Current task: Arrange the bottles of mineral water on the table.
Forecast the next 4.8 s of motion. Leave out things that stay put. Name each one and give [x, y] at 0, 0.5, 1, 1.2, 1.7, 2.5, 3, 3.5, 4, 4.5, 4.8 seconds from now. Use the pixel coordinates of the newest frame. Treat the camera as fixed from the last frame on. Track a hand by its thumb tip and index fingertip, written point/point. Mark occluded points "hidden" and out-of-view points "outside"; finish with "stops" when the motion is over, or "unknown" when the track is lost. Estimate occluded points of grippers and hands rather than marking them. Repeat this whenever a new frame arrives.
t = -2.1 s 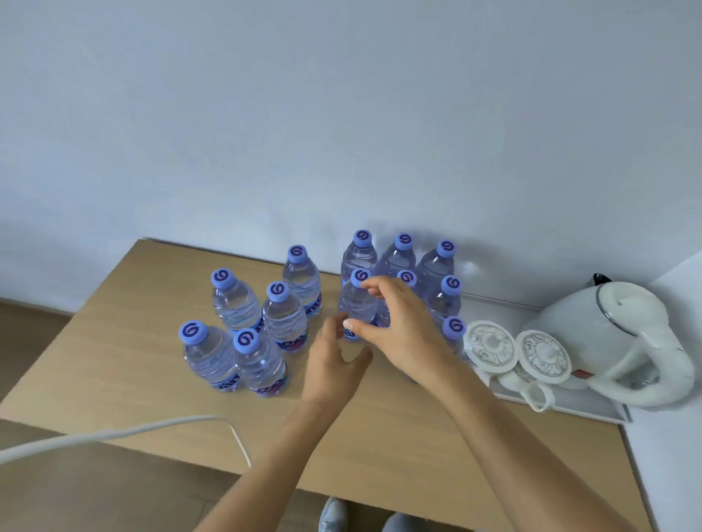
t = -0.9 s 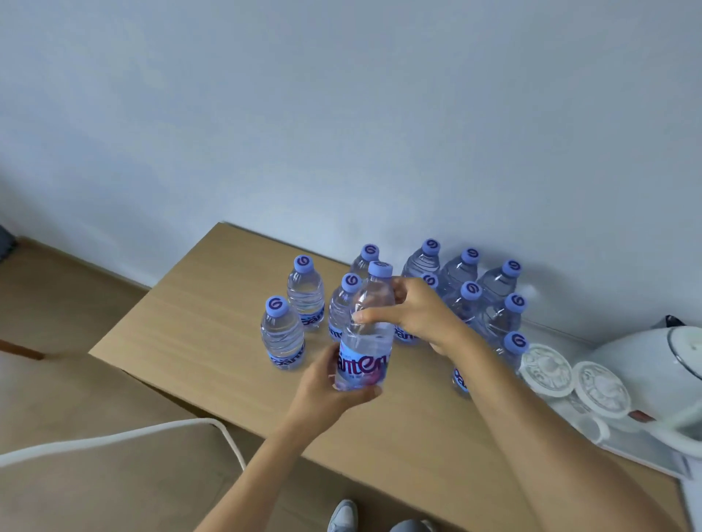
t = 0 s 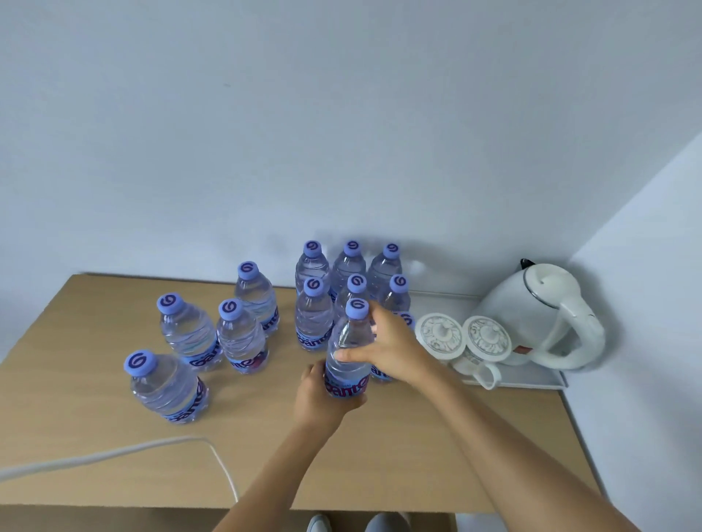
clear water bottle with blue cap: [242, 338] [242, 338] [242, 338] [242, 338] [243, 334] [252, 347] [280, 341] [300, 364] [308, 362] [306, 353] [314, 350]
left hand: [367, 398]/[342, 369] [364, 388]/[348, 364] [356, 376]/[349, 351] [361, 375]/[343, 342] [273, 384]/[253, 369] [279, 403]/[254, 362] [301, 389]/[272, 359] [318, 406]/[296, 376] [315, 391]/[304, 362] [317, 368]/[308, 355] [284, 394]/[281, 385]
right hand: [332, 353]/[346, 317] [344, 373]/[350, 331] [355, 352]/[352, 320] [350, 349]/[345, 310] [233, 352]/[250, 310] [232, 344]/[253, 302] [263, 325]/[268, 299] [280, 371]/[297, 336] [292, 366]/[309, 320] [297, 334]/[299, 305] [229, 337]/[228, 309]

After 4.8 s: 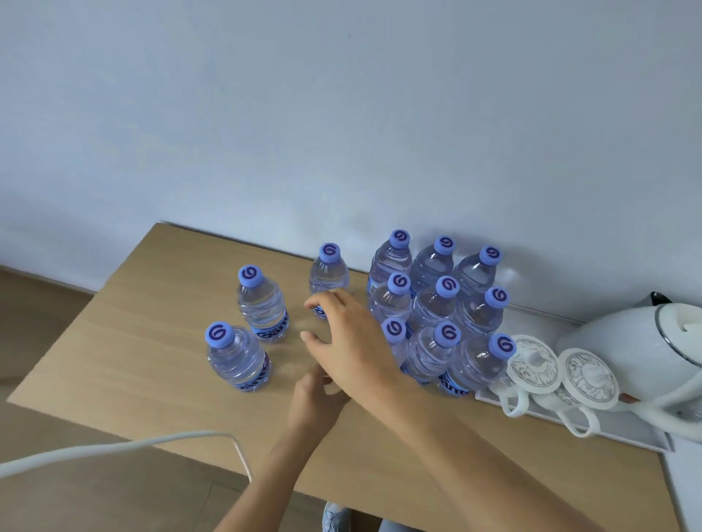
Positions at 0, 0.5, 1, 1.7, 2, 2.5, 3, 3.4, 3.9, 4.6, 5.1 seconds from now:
clear water bottle with blue cap: [238, 358] [231, 358] [261, 342] [379, 362] [438, 398] [467, 425] [470, 412] [471, 413] [487, 411] stops
clear water bottle with blue cap: [262, 304] [262, 304] [262, 304] [262, 304] [262, 304] [262, 304] [262, 304] [262, 304] [262, 304] [257, 303] [274, 313]
left hand: [343, 387]/[341, 377] [251, 396]/[232, 392] [283, 410]/[268, 363] [395, 427]/[382, 387] [449, 463]/[436, 418] [474, 468]/[454, 416] [476, 446]/[469, 398] [474, 449]/[449, 389] [382, 394]/[369, 385] [268, 335]/[247, 306] [268, 370]/[275, 328]
right hand: [305, 326]/[307, 295] [209, 382]/[219, 333] [225, 310]/[261, 301] [375, 315]/[394, 304] [442, 379]/[453, 349] [467, 444]/[486, 407] [472, 425]/[487, 387] [478, 419]/[498, 367] [377, 373]/[383, 335] [234, 305]/[251, 271] [239, 271]/[272, 285]

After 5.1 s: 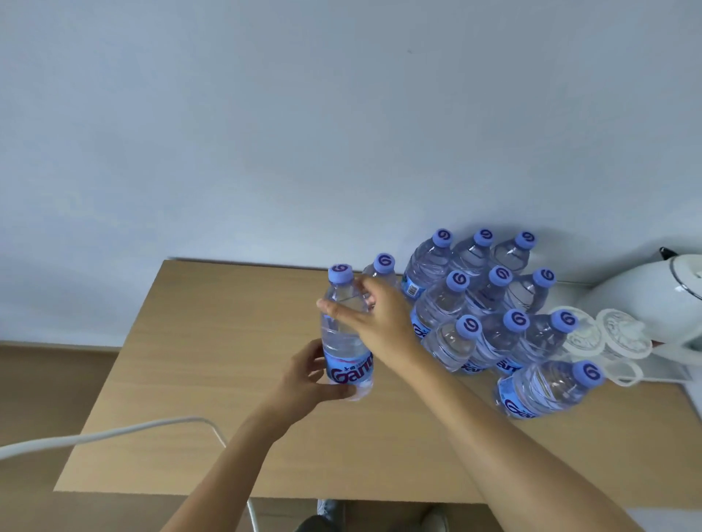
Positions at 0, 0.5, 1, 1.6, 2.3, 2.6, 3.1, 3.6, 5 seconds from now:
clear water bottle with blue cap: [346, 332] [398, 368] [493, 408] [500, 391] [506, 384] stops
clear water bottle with blue cap: [380, 273] [380, 273] [380, 273] [380, 273] [380, 273] [380, 273] [375, 290] [375, 323] [447, 395]
left hand: [354, 390]/[344, 347] [405, 424]/[397, 379] [477, 450]/[466, 399] [485, 420]/[468, 373] [429, 411]/[422, 398] [384, 365]/[375, 357] [351, 340]/[337, 325] [384, 379]/[367, 343] [454, 427]/[431, 382]
right hand: [320, 298]/[350, 305] [374, 328]/[412, 338] [493, 400]/[511, 394] [498, 391]/[517, 371] [480, 350]/[499, 316] [401, 308]/[420, 260] [365, 298]/[375, 268] [364, 294]/[385, 285] [454, 411]/[469, 370]

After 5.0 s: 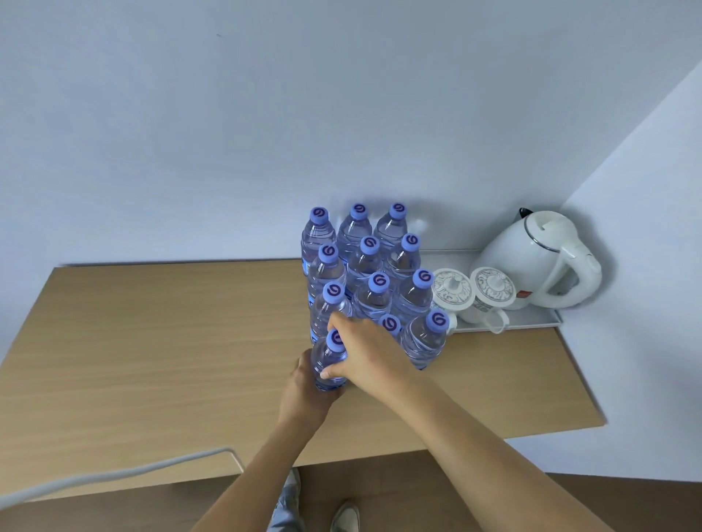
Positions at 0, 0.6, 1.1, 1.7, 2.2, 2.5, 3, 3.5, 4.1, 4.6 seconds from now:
clear water bottle with blue cap: [385, 332] [385, 332] [385, 332] [385, 332] [378, 351] [376, 348] [374, 339] stops
clear water bottle with blue cap: [329, 360] [326, 359] [324, 349] [323, 345] [332, 345] stops
left hand: [345, 390]/[324, 352] [350, 385]/[319, 337] [347, 372]/[317, 327] [347, 365]/[308, 322] [389, 391]/[358, 369] [396, 365]/[372, 365] [386, 358]/[375, 364] [424, 374]/[390, 370] [430, 366]/[415, 367] [417, 381]/[400, 376]
right hand: [320, 371]/[335, 332] [331, 373]/[328, 329] [333, 358]/[326, 320] [337, 349]/[325, 308] [366, 335]/[373, 302] [389, 346]/[381, 319] [394, 333]/[382, 312] [412, 338]/[419, 298] [420, 367]/[425, 326] [421, 363]/[429, 312]

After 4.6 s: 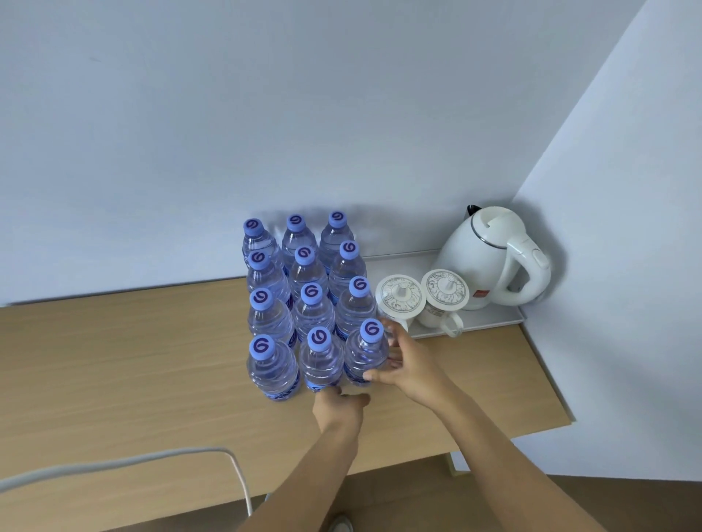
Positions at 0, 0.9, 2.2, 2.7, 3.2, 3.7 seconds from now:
left hand: [369, 396]/[353, 392] [251, 400]/[259, 358] [254, 279]/[265, 285] [236, 253]/[240, 263] [246, 244]/[265, 258] [246, 245]/[267, 257]
right hand: [367, 378]/[374, 323] [364, 374]/[360, 343] [341, 276]/[346, 258] [361, 240]/[357, 239] [345, 223]/[340, 242] [346, 223]/[341, 241]

